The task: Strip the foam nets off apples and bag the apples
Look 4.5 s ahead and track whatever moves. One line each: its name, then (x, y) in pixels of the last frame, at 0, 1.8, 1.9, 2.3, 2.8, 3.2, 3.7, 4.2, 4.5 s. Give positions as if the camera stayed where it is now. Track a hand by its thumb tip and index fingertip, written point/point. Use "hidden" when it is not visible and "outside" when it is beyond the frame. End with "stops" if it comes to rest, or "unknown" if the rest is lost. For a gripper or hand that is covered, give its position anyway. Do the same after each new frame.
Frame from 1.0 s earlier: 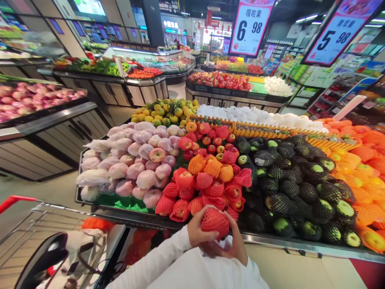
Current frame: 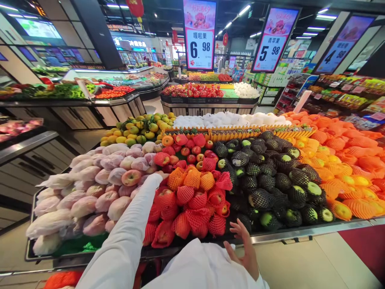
dark red apple: hidden (175, 170) (193, 186) (203, 196) (203, 198) (211, 207) (212, 211) (210, 211) (207, 215)
red foam net: hidden (226, 196) (219, 201) (220, 205) (221, 211) (221, 213) (215, 210) (210, 209) (206, 214)
right hand: (228, 241)/(237, 221) (228, 202)/(230, 188) (226, 208)/(224, 195) unknown

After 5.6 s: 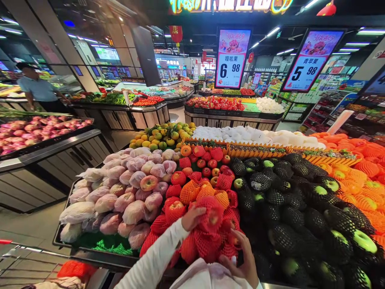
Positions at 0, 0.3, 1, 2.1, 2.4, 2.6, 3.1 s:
dark red apple: (211, 215) (188, 168) hidden hidden hidden hidden hidden
red foam net: (209, 214) (188, 168) hidden hidden hidden hidden hidden
red apple with yellow patch: hidden hidden hidden (190, 169) (191, 166) (192, 163) (186, 159)
left hand: (207, 210)/(211, 207) (193, 166)/(187, 163) (186, 165)/(183, 158) (191, 177)/(190, 166) (192, 171)/(189, 162) (194, 168)/(190, 160) (185, 158)/(187, 157)
right hand: (223, 255)/(231, 233) (227, 252)/(235, 233) (232, 238)/(239, 224) (224, 228)/(229, 216) stops

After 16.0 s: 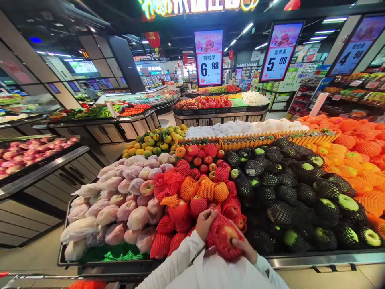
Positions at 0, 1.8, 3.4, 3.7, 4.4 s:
red apple with yellow patch: (227, 238) hidden (173, 165) stops
red foam net: (223, 234) hidden (173, 165) stops
yellow-red apple: hidden hidden hidden (202, 188) (194, 205)
red foam net: hidden hidden hidden (207, 202) (226, 197)
right hand: (232, 238)/(223, 222) (215, 222)/(208, 216) (214, 210)/(220, 188) (218, 202)/(220, 202) (240, 197)/(241, 194)

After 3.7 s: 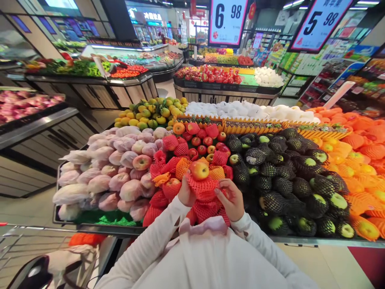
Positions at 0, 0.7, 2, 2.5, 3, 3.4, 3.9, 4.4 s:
yellow-red apple: (200, 171) (190, 189) (197, 195) (207, 201) (208, 205) (194, 151) hidden hidden
red foam net: (203, 187) (224, 184) (206, 204) (209, 205) (209, 205) (195, 150) hidden hidden
small red-orange apple: (193, 153) (193, 153) (193, 153) (193, 153) (193, 153) (194, 149) (195, 144) (196, 141)
left hand: (190, 168)/(202, 167) (175, 186)/(196, 180) (187, 186)/(199, 185) (205, 200)/(206, 192) (202, 206)/(207, 198) (198, 158)/(191, 143) unknown
right hand: (216, 189)/(217, 189) (240, 187)/(240, 183) (216, 207)/(213, 207) (213, 214)/(211, 222) (208, 216)/(213, 197) (219, 200)/(218, 184) (228, 202)/(227, 198) (233, 193)/(228, 191)

